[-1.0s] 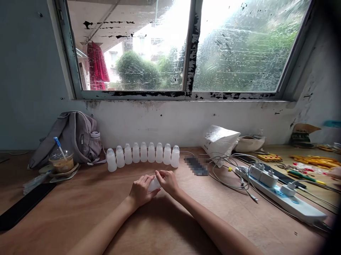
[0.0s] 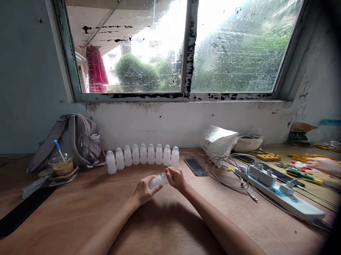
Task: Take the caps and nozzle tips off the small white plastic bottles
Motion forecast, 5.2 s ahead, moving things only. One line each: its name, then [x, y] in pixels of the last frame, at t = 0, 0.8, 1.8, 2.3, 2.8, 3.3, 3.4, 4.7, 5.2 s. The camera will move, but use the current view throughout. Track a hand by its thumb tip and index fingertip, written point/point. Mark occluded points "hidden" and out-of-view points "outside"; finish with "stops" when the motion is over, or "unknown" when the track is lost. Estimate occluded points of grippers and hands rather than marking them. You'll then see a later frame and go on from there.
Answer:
white plastic bottle: [155, 183] [148, 187] [149, 186] [152, 185] [152, 199] [145, 188] [147, 190] [100, 169] [102, 170]
clear dome cap: [165, 178] [174, 171] [174, 169] [175, 173] stops
white screw collar ring: [160, 179] [152, 174] [153, 175] [157, 176] [159, 182] [149, 171] [153, 174] [158, 179] [157, 184]
clear silicone nozzle tip: hidden [155, 168] [156, 169] [158, 173] [161, 176] [149, 166] [155, 168] [160, 176] [159, 180]
left hand: [161, 185]/[159, 179] [152, 177]/[152, 179] [152, 178]/[153, 180] [159, 192]/[154, 179] [160, 198]/[162, 192] [149, 183]/[153, 182] [151, 185]/[155, 184] [106, 166]/[99, 165] [109, 169]/[100, 164]
right hand: [167, 170]/[168, 176] [170, 171]/[173, 171] [172, 167]/[173, 165] [153, 173]/[156, 178] [154, 175]/[158, 182] [159, 174]/[160, 173] [161, 169]/[162, 172] [160, 172]/[162, 174] [156, 179]/[157, 178]

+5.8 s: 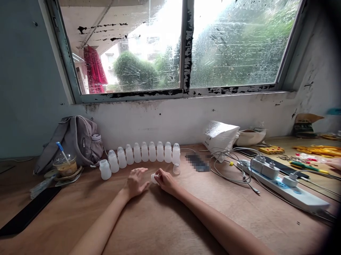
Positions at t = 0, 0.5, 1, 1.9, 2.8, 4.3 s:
white plastic bottle: [113, 163] [113, 163] [113, 163] [113, 163] [118, 151] [157, 187]
clear dome cap: [112, 153] [112, 153] [112, 153] [112, 153] hidden [166, 158]
white screw collar ring: [154, 178] [151, 181] [131, 173] stops
white screw collar ring: [112, 157] [112, 157] [112, 157] [112, 157] hidden [161, 172]
left hand: [147, 182]/[148, 170] [152, 185]/[152, 177] [133, 174]/[130, 173] [131, 172]/[130, 168] [123, 149]/[119, 144] [160, 185]/[165, 184]
right hand: [156, 177]/[156, 176] [156, 181]/[151, 179] [163, 175]/[159, 173] [160, 177]/[154, 172] [160, 178]/[153, 174] [171, 152]/[166, 155]

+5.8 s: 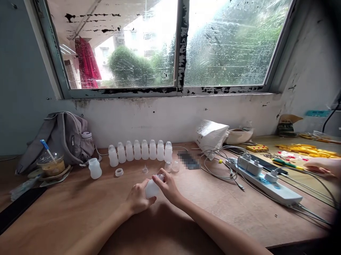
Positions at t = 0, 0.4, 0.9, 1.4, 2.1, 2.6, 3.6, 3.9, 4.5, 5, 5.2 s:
white plastic bottle: [151, 189] [143, 189] [147, 192] [146, 193] [146, 190] [137, 177] [105, 163] stops
white screw collar ring: [158, 180] [149, 172] [153, 178] [154, 176] [158, 170] [157, 173] [154, 185] [154, 184] [146, 183] [130, 173] [126, 172]
clear silicone nozzle tip: hidden [151, 165] [157, 171] [157, 172] [162, 167] [161, 170] [157, 181] [156, 180] [149, 181] [152, 170] [152, 169]
left hand: [155, 198]/[154, 186] [149, 191]/[153, 185] [153, 195]/[152, 191] [153, 193]/[155, 190] [147, 184]/[152, 183] [140, 176]/[136, 163] [108, 157]/[104, 159] [107, 157]/[105, 158] [150, 187]/[152, 180] [134, 175]/[132, 171] [129, 173]/[128, 169]
right hand: [153, 176]/[159, 181] [157, 172]/[157, 166] [159, 166]/[160, 171] [160, 167]/[157, 169] [164, 163]/[161, 164] [161, 167]/[160, 168] [154, 183]/[155, 179] [154, 183]/[155, 181] [152, 184]/[149, 182] [154, 171]/[153, 168] [154, 171]/[152, 167]

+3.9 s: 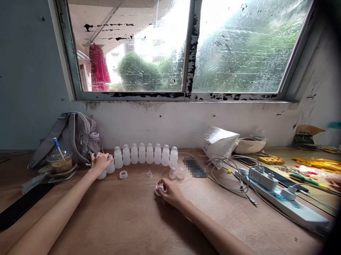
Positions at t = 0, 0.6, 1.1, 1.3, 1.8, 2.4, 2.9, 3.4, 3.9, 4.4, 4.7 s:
white plastic bottle: [118, 159] [118, 159] [118, 159] [118, 159] [118, 159] [118, 159] [119, 159] [130, 162] [144, 188] [147, 198] [146, 196]
clear dome cap: [117, 149] [117, 149] [117, 149] [117, 149] [117, 149] [117, 149] [124, 155] [132, 163] [143, 173] [152, 175] [150, 170]
white screw collar ring: [159, 191] [151, 188] [135, 177] [131, 175] [130, 173] stops
white screw collar ring: [118, 153] [118, 153] [118, 153] [118, 153] [118, 153] [118, 153] [125, 159] [133, 167] [143, 177] [150, 181] [150, 178]
clear silicone nozzle tip: [161, 186] [154, 186] [156, 175] [156, 174] [152, 174] [151, 173] [151, 174] [151, 174] [151, 174] hidden hidden
left hand: [113, 159]/[111, 159] [154, 193]/[156, 186] [138, 179]/[136, 174] [133, 177]/[132, 172] [131, 176]/[131, 173] [131, 177]/[129, 177] [121, 149]/[118, 144] [133, 155]/[130, 148] [148, 183]/[141, 167] [155, 189]/[154, 183] [153, 183]/[154, 186]
right hand: [159, 189]/[159, 187] [156, 189]/[154, 187] [158, 176]/[157, 173] [158, 176]/[156, 172] [157, 178]/[153, 172] [157, 179]/[152, 173] [158, 177]/[154, 174] [161, 181]/[157, 178] [157, 177]/[154, 174] [152, 176]/[150, 172] [152, 166]/[149, 170]

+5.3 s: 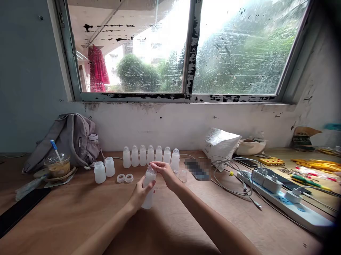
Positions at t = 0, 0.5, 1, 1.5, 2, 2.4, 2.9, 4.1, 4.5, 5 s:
white plastic bottle: [148, 193] [145, 197] [145, 196] [143, 195] [139, 201] [140, 198] [141, 199] [135, 173] [120, 159] [119, 162]
clear dome cap: [152, 169] [170, 154] [167, 173] stops
white screw collar ring: [151, 176] [149, 179] [148, 179] [147, 178] [146, 177] [147, 179] [149, 179] [155, 172] [153, 185] [150, 191]
clear silicone nozzle tip: hidden [151, 173] [150, 173] [149, 171] [148, 171] [151, 172] [152, 174] [158, 168] [153, 179] [151, 185]
left hand: [154, 180]/[153, 180] [152, 186]/[151, 188] [155, 192]/[150, 187] [153, 190]/[150, 183] [142, 191]/[151, 190] [145, 187]/[152, 185] [143, 181]/[153, 187] [139, 176]/[135, 167] [126, 157]/[121, 152] [123, 161]/[120, 156]
right hand: [152, 164]/[149, 165] [167, 154]/[167, 151] [167, 174]/[166, 168] [143, 178]/[148, 180] [145, 175]/[143, 175] [154, 163]/[152, 172] [151, 167]/[152, 172] [157, 163]/[156, 163] [151, 177]/[150, 178] [150, 187]/[149, 185]

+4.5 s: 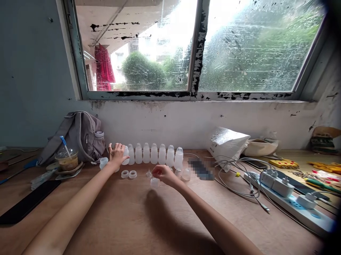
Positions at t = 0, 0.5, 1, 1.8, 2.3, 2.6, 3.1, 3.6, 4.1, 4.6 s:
white screw collar ring: [155, 182] [153, 187] [152, 187] [146, 187] [142, 177] [141, 172] [140, 174] [138, 173] [138, 173] hidden
clear silicone nozzle tip: [156, 176] [154, 182] [153, 182] [150, 183] [162, 169] [161, 173] stops
left hand: [129, 154]/[125, 149] [127, 158]/[124, 153] [143, 172]/[142, 167] [152, 191]/[150, 182] [143, 181]/[142, 172] [144, 175]/[140, 169] [141, 177]/[142, 170] [136, 175]/[139, 170] [139, 176]/[141, 171] [139, 177]/[143, 173]
right hand: [154, 175]/[153, 175] [153, 183]/[152, 182] [152, 186]/[151, 182] [154, 185]/[150, 183] [164, 170]/[162, 166] [165, 174]/[161, 172] [165, 174]/[162, 171] [164, 172]/[162, 172] stops

